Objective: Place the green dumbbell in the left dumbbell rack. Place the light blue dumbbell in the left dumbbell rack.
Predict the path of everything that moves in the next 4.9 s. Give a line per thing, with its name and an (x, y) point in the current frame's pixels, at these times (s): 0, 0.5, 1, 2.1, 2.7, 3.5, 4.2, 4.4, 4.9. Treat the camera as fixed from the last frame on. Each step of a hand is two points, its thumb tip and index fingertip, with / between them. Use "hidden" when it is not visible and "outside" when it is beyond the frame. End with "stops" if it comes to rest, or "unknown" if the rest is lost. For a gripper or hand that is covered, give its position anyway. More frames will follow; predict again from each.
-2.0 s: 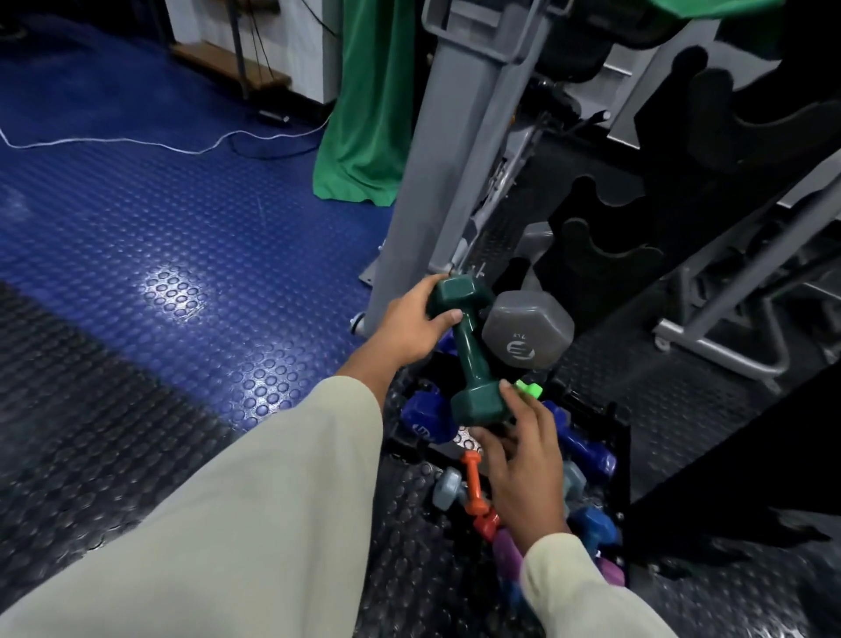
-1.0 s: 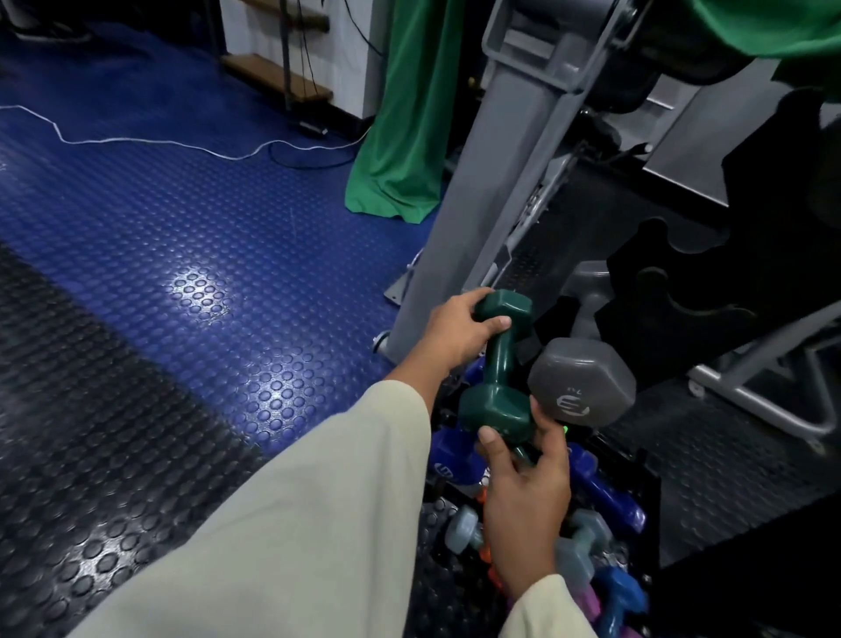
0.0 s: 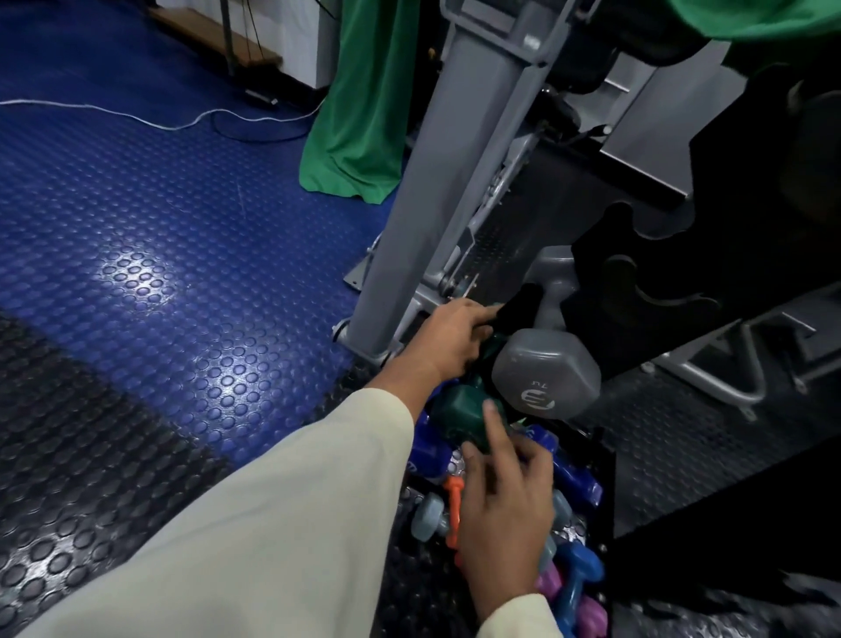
dark green dumbbell: (470, 392) (470, 403) (467, 407) (474, 417) stops
left hand: (485, 328)/(498, 314) (511, 310)/(511, 325) (481, 342)/(500, 314) (435, 373)/(421, 342) (571, 608)/(564, 554) (554, 557)/(541, 504) (573, 553)/(527, 509) (569, 559)/(535, 528) (572, 552)/(541, 518)
right hand: (465, 449)/(488, 407) (476, 455)/(473, 407) (477, 447)/(484, 401) (519, 565)/(527, 494) outside/(609, 620) (571, 513)/(566, 502) (551, 504)/(569, 507) (560, 508)/(577, 511) (584, 513)/(592, 509)

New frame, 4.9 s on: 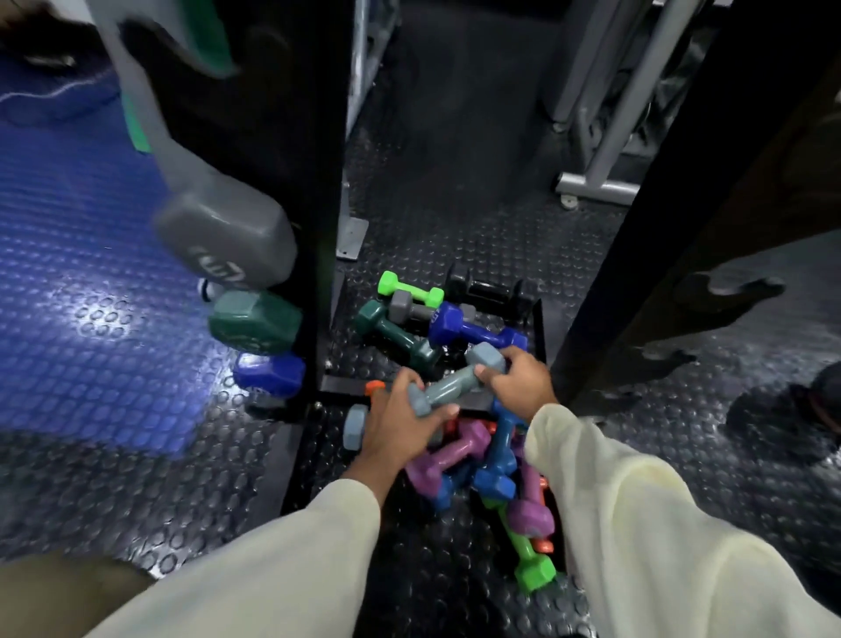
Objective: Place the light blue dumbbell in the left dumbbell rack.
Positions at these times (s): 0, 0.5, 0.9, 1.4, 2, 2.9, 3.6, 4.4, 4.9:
light blue dumbbell: (455, 383) (425, 400) (290, 332) outside outside (209, 15) (181, 29) outside outside
left hand: (459, 408)/(426, 390) (394, 433)/(347, 382) (249, 378)/(121, 294) outside outside outside outside (119, 58)/outside outside
right hand: (477, 369)/(490, 362) (472, 396)/(500, 385) (435, 344)/(448, 327) outside (63, 85)/outside (134, 84)/outside (164, 75)/outside (213, 71)/outside unknown

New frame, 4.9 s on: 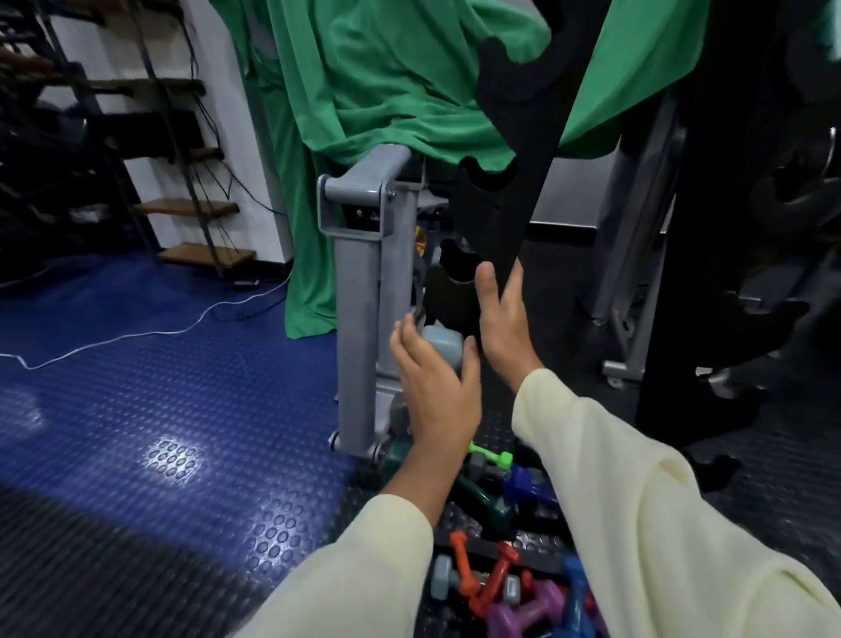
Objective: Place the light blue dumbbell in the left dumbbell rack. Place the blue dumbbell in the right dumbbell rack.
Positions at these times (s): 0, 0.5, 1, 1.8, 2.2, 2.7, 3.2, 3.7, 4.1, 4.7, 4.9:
blue dumbbell: (574, 599) (574, 599) (574, 599) (574, 599) (574, 599) (577, 600) (577, 606) (565, 583) (526, 546) (474, 484) (453, 428)
left hand: (472, 337)/(409, 314) (474, 362)/(423, 309) (471, 381)/(408, 304) (571, 598)/(553, 526) (561, 632)/(546, 587) (589, 623)/(581, 625) (591, 626)/outside (577, 617)/(544, 594) (522, 585)/(499, 563) (446, 532)/(435, 497) (419, 470)/(406, 424)
right hand: (481, 261)/(508, 245) (480, 273)/(505, 250) (503, 409)/(526, 383) (583, 554)/(593, 554) (598, 604)/(602, 598) (575, 569)/(587, 565) (572, 583)/(580, 566) (576, 561)/(580, 552) (543, 530)/(549, 518) (497, 471)/(511, 458) (485, 416)/(506, 404)

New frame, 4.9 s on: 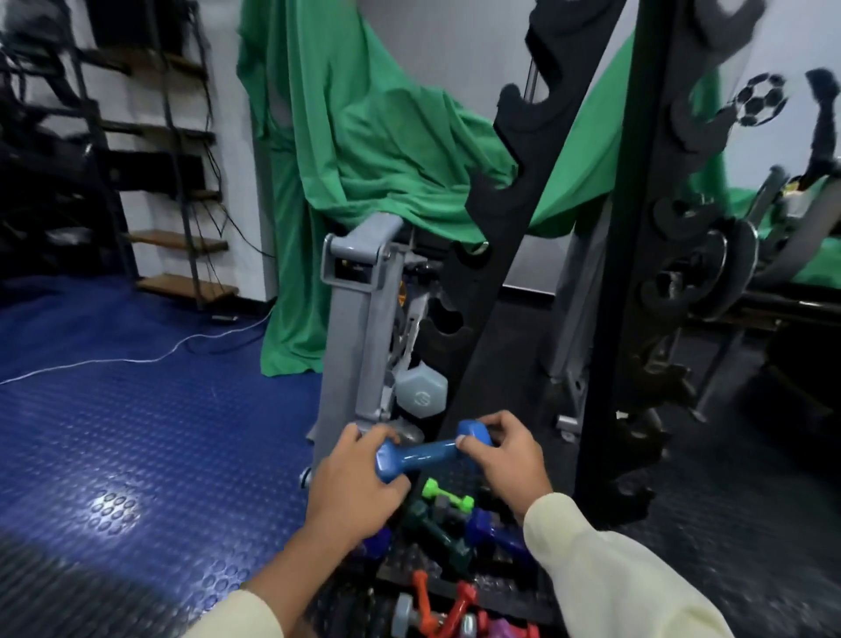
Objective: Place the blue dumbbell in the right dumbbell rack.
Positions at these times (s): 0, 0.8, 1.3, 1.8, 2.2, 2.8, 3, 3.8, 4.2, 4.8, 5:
blue dumbbell: (431, 451) (414, 308) (416, 313) (441, 312) (437, 313) (434, 306) (436, 304) (449, 307) (452, 316) (447, 314) (442, 315)
left hand: (406, 480)/(396, 443) (386, 311)/(383, 267) (393, 300)/(390, 266) (419, 293)/(419, 271) (420, 287)/(422, 267) (419, 282)/(418, 265) (422, 279)/(420, 261) (442, 276)/(441, 260) (445, 282)/(446, 273) (429, 272)/(443, 276) (407, 317)/(407, 305)
right hand: (458, 441)/(474, 432) (426, 342)/(465, 322) (424, 341)/(458, 329) (440, 347)/(471, 323) (440, 353)/(461, 316) (427, 338)/(446, 296) (425, 332)/(441, 291) (456, 355)/(427, 306) (461, 346)/(434, 298) (440, 350)/(431, 300) (462, 340)/(442, 294)

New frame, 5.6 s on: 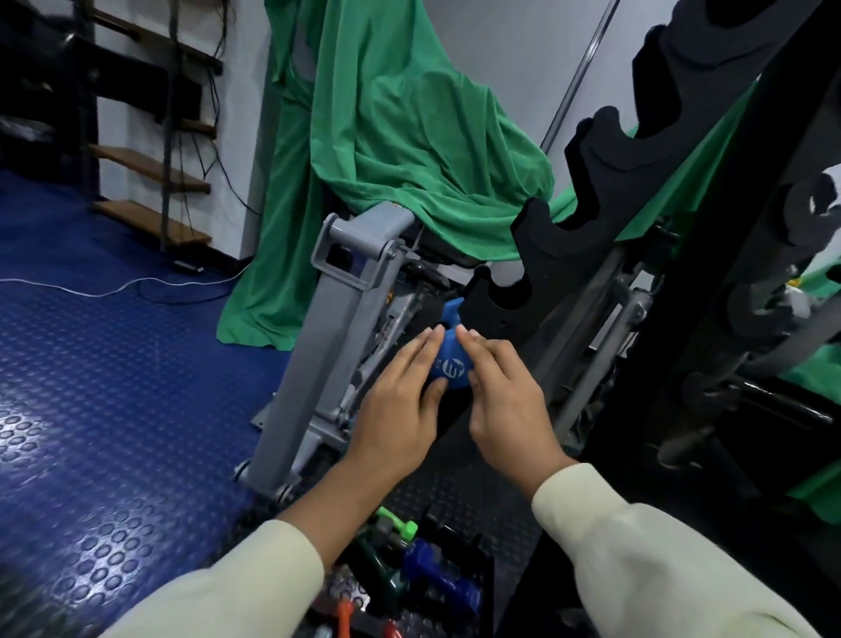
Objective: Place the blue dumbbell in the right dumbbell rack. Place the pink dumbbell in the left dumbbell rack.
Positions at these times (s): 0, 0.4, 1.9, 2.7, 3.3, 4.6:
left hand: (440, 376)/(440, 329) (464, 291)/(465, 291) (438, 363)/(451, 318) (448, 591)/(435, 551) outside outside
right hand: (476, 380)/(464, 330) (462, 378)/(466, 330) (470, 389)/(468, 339) (490, 604)/(487, 563) outside outside

